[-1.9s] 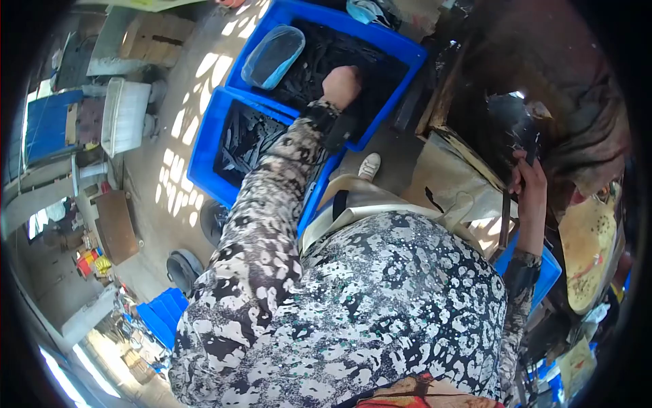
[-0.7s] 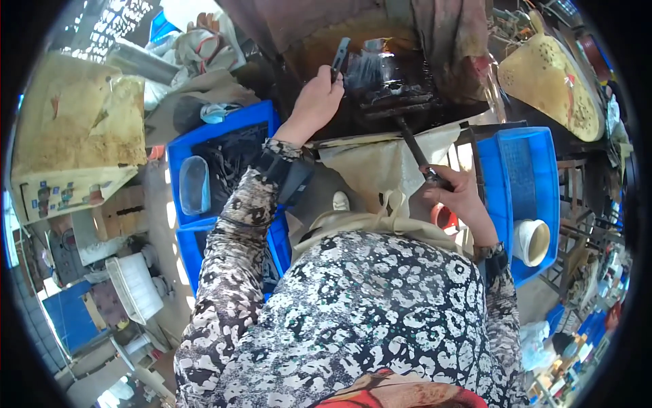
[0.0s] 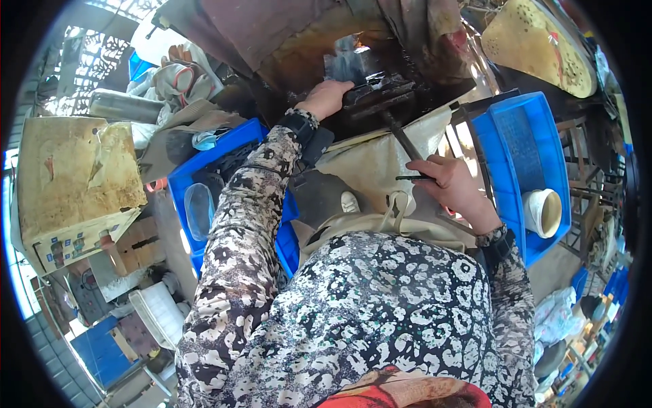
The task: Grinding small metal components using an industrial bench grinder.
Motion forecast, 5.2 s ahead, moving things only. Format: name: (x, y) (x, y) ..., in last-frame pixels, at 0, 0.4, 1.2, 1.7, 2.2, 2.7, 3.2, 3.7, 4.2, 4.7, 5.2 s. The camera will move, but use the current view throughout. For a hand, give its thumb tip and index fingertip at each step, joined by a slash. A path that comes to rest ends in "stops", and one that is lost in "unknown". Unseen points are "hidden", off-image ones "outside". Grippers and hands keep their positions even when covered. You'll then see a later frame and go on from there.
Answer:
grinder clamp lever with metal handle: (404, 141) (403, 129) hidden hidden hidden hidden (359, 24) stops
dark flat metal blade: (413, 177) (419, 167) outside outside outside outside (429, 30) (372, 94) (282, 151) (302, 171) (342, 124)
stack of dark metal blades: hidden hidden hidden hidden hidden hidden hidden (251, 184) (284, 182) (295, 196) (334, 138)
left hand: (344, 95)/(354, 88) (331, 101)/(337, 96) unknown
right hand: (421, 187)/(412, 166) (432, 172)/(418, 153) (345, 7)/outside outside outside outside (428, 43)/(431, 31) (378, 107)/(371, 106) (301, 161)/(290, 166) (323, 181)/(303, 180) (359, 158)/(348, 149)

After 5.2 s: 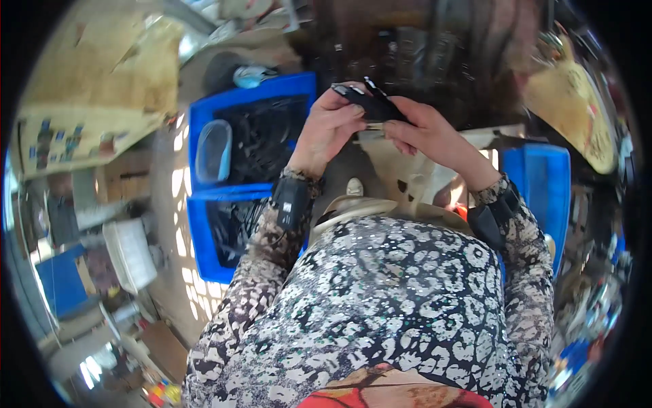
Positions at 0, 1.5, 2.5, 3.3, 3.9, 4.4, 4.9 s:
stack of dark metal blades: (367, 103) (464, 133) (480, 213) (474, 178) (491, 257) (512, 266) (507, 163)
left hand: (356, 109)/(359, 87) (467, 120)/(465, 115) (436, 136)/(439, 137) (481, 175)/(485, 174) (431, 135)/(437, 138) (414, 132)/(421, 134) (374, 150)/(381, 148)
right hand: (387, 128)/(376, 119) (468, 153)/(461, 140) (478, 223)/(475, 223) (464, 193)/(470, 184) (491, 266)/(488, 265) (509, 262)/(506, 269) (504, 160)/(500, 163)

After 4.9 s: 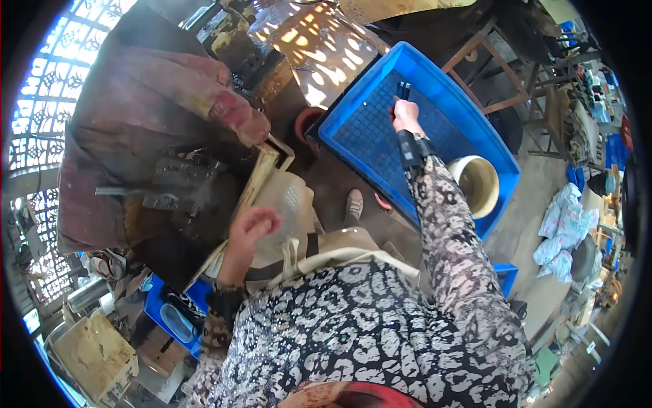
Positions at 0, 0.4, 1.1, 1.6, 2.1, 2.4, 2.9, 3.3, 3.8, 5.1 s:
stack of dark metal blades: (402, 96) (389, 86) (390, 87) (390, 86) (389, 85) (390, 84) (383, 87) stops
left hand: (266, 221)/(272, 211) (241, 247)/(245, 237) (241, 248)/(245, 234) (241, 246)/(246, 233) (241, 246)/(246, 233) (241, 247)/(245, 234) (241, 246)/(245, 234) (243, 244)/(245, 233) (239, 244)/(241, 233) (226, 262)/(225, 248)
right hand: (397, 96)/(396, 103) (380, 87)/(390, 94) (381, 91)/(381, 96) (381, 89)/(384, 93) (380, 91)/(383, 93) (376, 92)/(377, 96) (380, 89)/(392, 85) (375, 96)/(389, 80) (369, 100)/(385, 77) (382, 105)/(391, 96)

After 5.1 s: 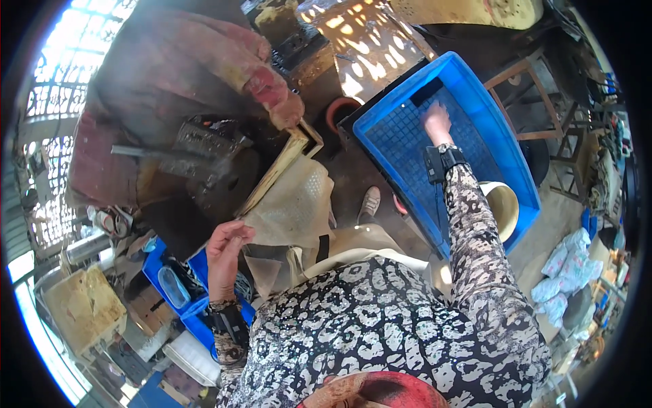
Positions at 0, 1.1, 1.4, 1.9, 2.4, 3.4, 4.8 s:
grinder clamp lever with metal handle: (134, 152) hidden hidden (262, 51) (273, 83) (304, 169) (323, 180)
dark flat metal blade: hidden hidden hidden hidden hidden (287, 125) (343, 52)
left hand: (238, 240)/(240, 225) (213, 262)/(212, 257) (222, 244)/(221, 239) (233, 217)/(232, 211) (230, 190)/(230, 183) (269, 145)/(271, 145) (237, 294)/(238, 292)
right hand: (423, 110)/(434, 103) (213, 1)/outside outside (226, 7)/(238, 1) (245, 44)/(257, 35) (333, 172)/(332, 160) (344, 66)/(337, 60)

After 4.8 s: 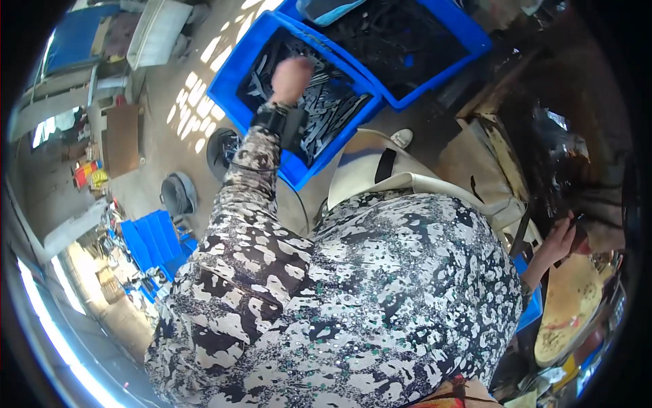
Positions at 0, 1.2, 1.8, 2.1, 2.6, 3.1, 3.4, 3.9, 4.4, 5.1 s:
grinder clamp lever with metal handle: (521, 235) (521, 235) (521, 235) (521, 235) (521, 235) (521, 235) (521, 235) (526, 224) (524, 228) (611, 188)
dark flat metal blade: (574, 221) (567, 185) (570, 150) (581, 190) (527, 233) (536, 233) (571, 202) (508, 237) (497, 241) hidden
gray flat metal blade: hidden (260, 83) (522, 109) (553, 179) (545, 129) (556, 172) (555, 180) (543, 155) (543, 162) hidden
gray flat metal blade: hidden hidden hidden hidden (552, 111) (553, 160) (564, 177) (547, 142) (550, 129) (554, 105)
left hand: (309, 67)/(311, 66) (277, 104)/(275, 103) (492, 99)/(490, 96) (547, 174)/(548, 172) (539, 122)/(545, 117) (546, 152)/(557, 154) (551, 179)/(561, 182) (534, 135)/(542, 140) (528, 133)/(537, 147) (523, 120)/(549, 115)
right hand: (566, 220)/(569, 210) (560, 188)/(560, 180) (562, 159)/(556, 146) (570, 185)/(565, 187) (520, 230)/(524, 220) (530, 226)/(534, 220) (562, 198)/(560, 193) (503, 231)/(513, 223) (489, 241)/(501, 233) (623, 167)/(625, 171)

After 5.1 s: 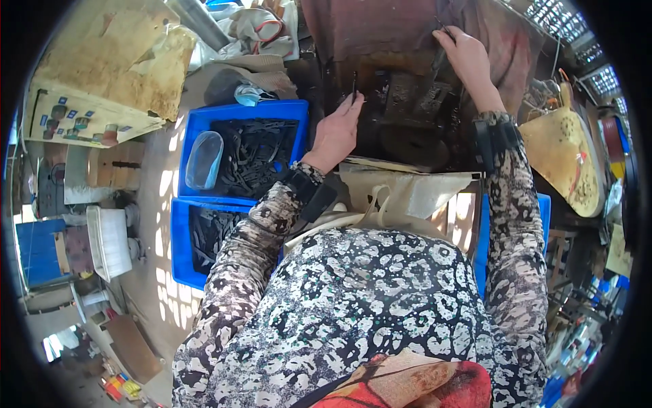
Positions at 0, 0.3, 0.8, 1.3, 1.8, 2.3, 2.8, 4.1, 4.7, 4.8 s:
grinder clamp lever with metal handle: (440, 59) (428, 53) (406, 38) stops
dark flat metal blade: (441, 27) (431, 16) (441, 110) (433, 133) (430, 140) hidden hidden (361, 101) hidden hidden
gray flat metal blade: (354, 85) (354, 89) (342, 96) (339, 101) (330, 108) hidden hidden (347, 115) (269, 132) (265, 132)
left hand: (351, 122)/(359, 95) (347, 126)/(356, 99) (334, 126)/(345, 104) (328, 124)/(339, 115) (327, 131)/(329, 128) (324, 126)/(327, 125) (305, 117)/(313, 116) (353, 127)/(363, 119) (270, 142)/(284, 145) (267, 144)/(281, 147)
right hand: (434, 32)/(444, 30) (423, 21)/(433, 20) (439, 112)/(441, 108) (438, 140)/(440, 135) (431, 143)/(434, 138) (430, 143)/(433, 139) (416, 136)/(419, 137) (384, 113)/(373, 97) (350, 60)/(347, 40) (349, 42)/(347, 23)

